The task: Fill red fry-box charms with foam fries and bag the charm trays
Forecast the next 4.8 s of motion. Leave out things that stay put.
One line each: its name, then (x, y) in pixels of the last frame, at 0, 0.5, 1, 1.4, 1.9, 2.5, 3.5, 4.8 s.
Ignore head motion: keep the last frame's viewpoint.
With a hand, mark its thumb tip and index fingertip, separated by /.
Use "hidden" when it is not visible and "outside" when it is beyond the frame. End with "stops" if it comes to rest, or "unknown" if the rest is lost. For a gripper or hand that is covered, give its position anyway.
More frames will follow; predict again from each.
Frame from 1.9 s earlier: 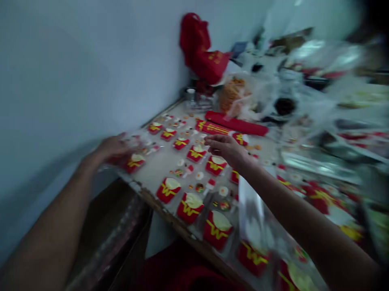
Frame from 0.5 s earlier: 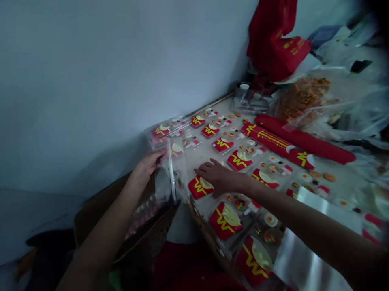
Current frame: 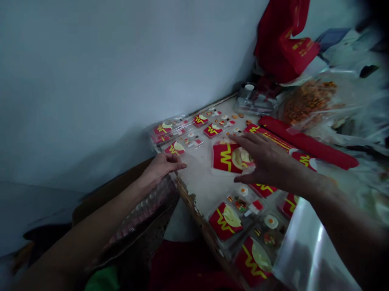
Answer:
clear tray with red fry-box charm: (237, 158) (265, 165) (269, 175) (255, 173) (246, 189) (246, 202) (262, 210) (181, 141)
clear plastic bag: (191, 178) (210, 189) (221, 196) (217, 193) (207, 195) (220, 198) (267, 214) (180, 141)
left hand: (188, 166)/(180, 164) (207, 179)/(197, 174) (226, 190)/(215, 180) (225, 178)/(213, 164) (224, 176)/(215, 165) (241, 186)/(250, 176) (262, 197)/(264, 196) (189, 150)/(185, 132)
right hand: (234, 178)/(226, 139) (252, 183)/(262, 140) (255, 186)/(271, 149) (244, 186)/(254, 152) (241, 204)/(237, 171) (241, 213)/(238, 177) (276, 225)/(285, 195) (222, 127)/(225, 130)

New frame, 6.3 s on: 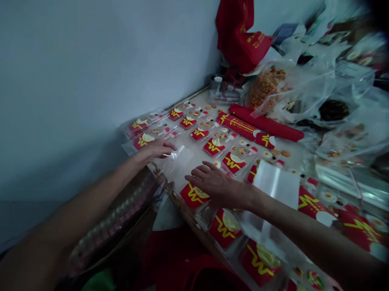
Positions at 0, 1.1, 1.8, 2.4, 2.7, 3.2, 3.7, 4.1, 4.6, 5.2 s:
clear tray with red fry-box charm: (201, 190) (231, 146) (222, 165) (215, 161) (215, 164) (212, 170) (208, 179) (209, 179) (196, 177) (188, 177)
clear plastic bag: (172, 164) (192, 173) (185, 174) (177, 180) (175, 178) (176, 181) (169, 185) (174, 185) (157, 173) (153, 170)
left hand: (174, 155)/(177, 151) (202, 167)/(192, 164) (196, 159)/(191, 152) (195, 164)/(191, 160) (192, 164)/(189, 164) (194, 162)/(191, 167) (192, 163)/(188, 170) (197, 169)/(199, 168) (180, 157)/(181, 152) (177, 172)/(176, 160)
right hand: (205, 199)/(186, 182) (226, 156)/(230, 126) (223, 177)/(213, 151) (212, 171)/(214, 145) (210, 173)/(212, 148) (208, 179)/(209, 153) (209, 193)/(203, 163) (209, 193)/(201, 164) (193, 190)/(196, 168) (181, 189)/(186, 162)

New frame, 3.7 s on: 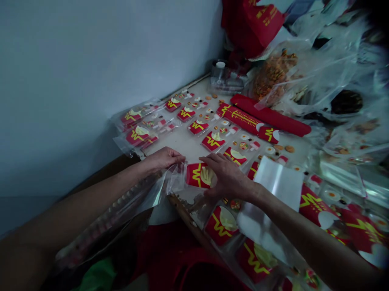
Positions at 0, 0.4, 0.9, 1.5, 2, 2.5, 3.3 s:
clear tray with red fry-box charm: (206, 176) (207, 176) (193, 174) (184, 174) (185, 175) (186, 182) (175, 179)
clear plastic bag: (164, 183) (169, 183) (150, 170) (147, 165) (148, 163) (147, 172) (143, 171)
left hand: (189, 159)/(185, 166) (194, 166)/(197, 165) (176, 152)/(177, 147) (174, 167)/(172, 155) (171, 164)/(170, 165) (166, 175)/(168, 177) (174, 177)/(176, 177)
right hand: (206, 191)/(200, 159) (206, 191)/(199, 160) (190, 187)/(194, 164) (177, 186)/(183, 157) (182, 194)/(183, 161) (196, 201)/(197, 168) (180, 198)/(178, 164)

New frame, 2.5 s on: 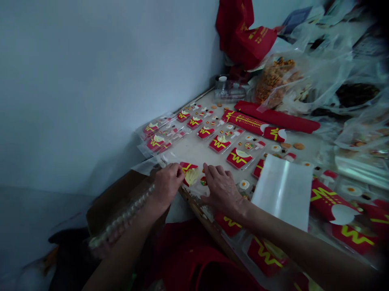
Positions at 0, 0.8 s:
clear tray with red fry-box charm: (195, 177) (186, 174)
right hand: (204, 194)/(204, 165) (190, 191)/(188, 162)

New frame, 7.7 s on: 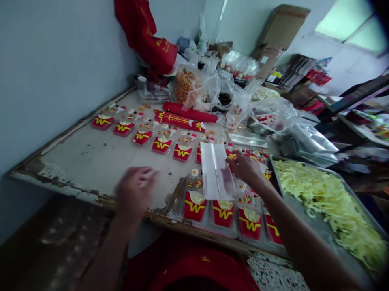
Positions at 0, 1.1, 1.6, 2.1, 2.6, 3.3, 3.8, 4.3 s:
clear tray with red fry-box charm: (106, 119) (106, 119) (106, 119) (106, 119) (106, 119) (103, 122) (102, 126) (139, 134)
stack of clear plastic bags: (218, 171) hidden hidden (131, 198) (140, 197) stops
clear plastic bag: hidden hidden hidden hidden (96, 176) (88, 177) (82, 178) (100, 183)
bunch of red fry-box cards: (258, 166) (258, 166) (251, 157) (217, 122) (213, 122) stops
right hand: (227, 159)/(230, 154) (221, 164)/(222, 151) (247, 163)/(254, 152) (216, 129)/(220, 115) (116, 122)/(102, 114) (113, 128)/(91, 120) (111, 137)/(83, 118) (139, 147)/(126, 117)

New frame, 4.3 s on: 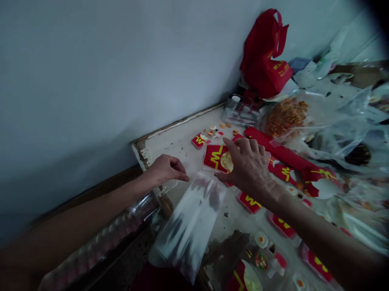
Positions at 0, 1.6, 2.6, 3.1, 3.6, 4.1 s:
clear tray with red fry-box charm: (224, 159) (201, 202) (209, 198) (180, 164) (161, 143) (159, 145)
clear plastic bag: (173, 188) (182, 186) (207, 196) (178, 164) (159, 144) (157, 146)
left hand: (191, 179)/(183, 175) (197, 180)/(204, 172) (204, 188)/(202, 190) unknown
right hand: (216, 171)/(221, 139) (187, 212)/(205, 185) (224, 213)/(223, 199) (196, 177)/(201, 180) (210, 151)/(208, 148) (200, 138)/(197, 129)

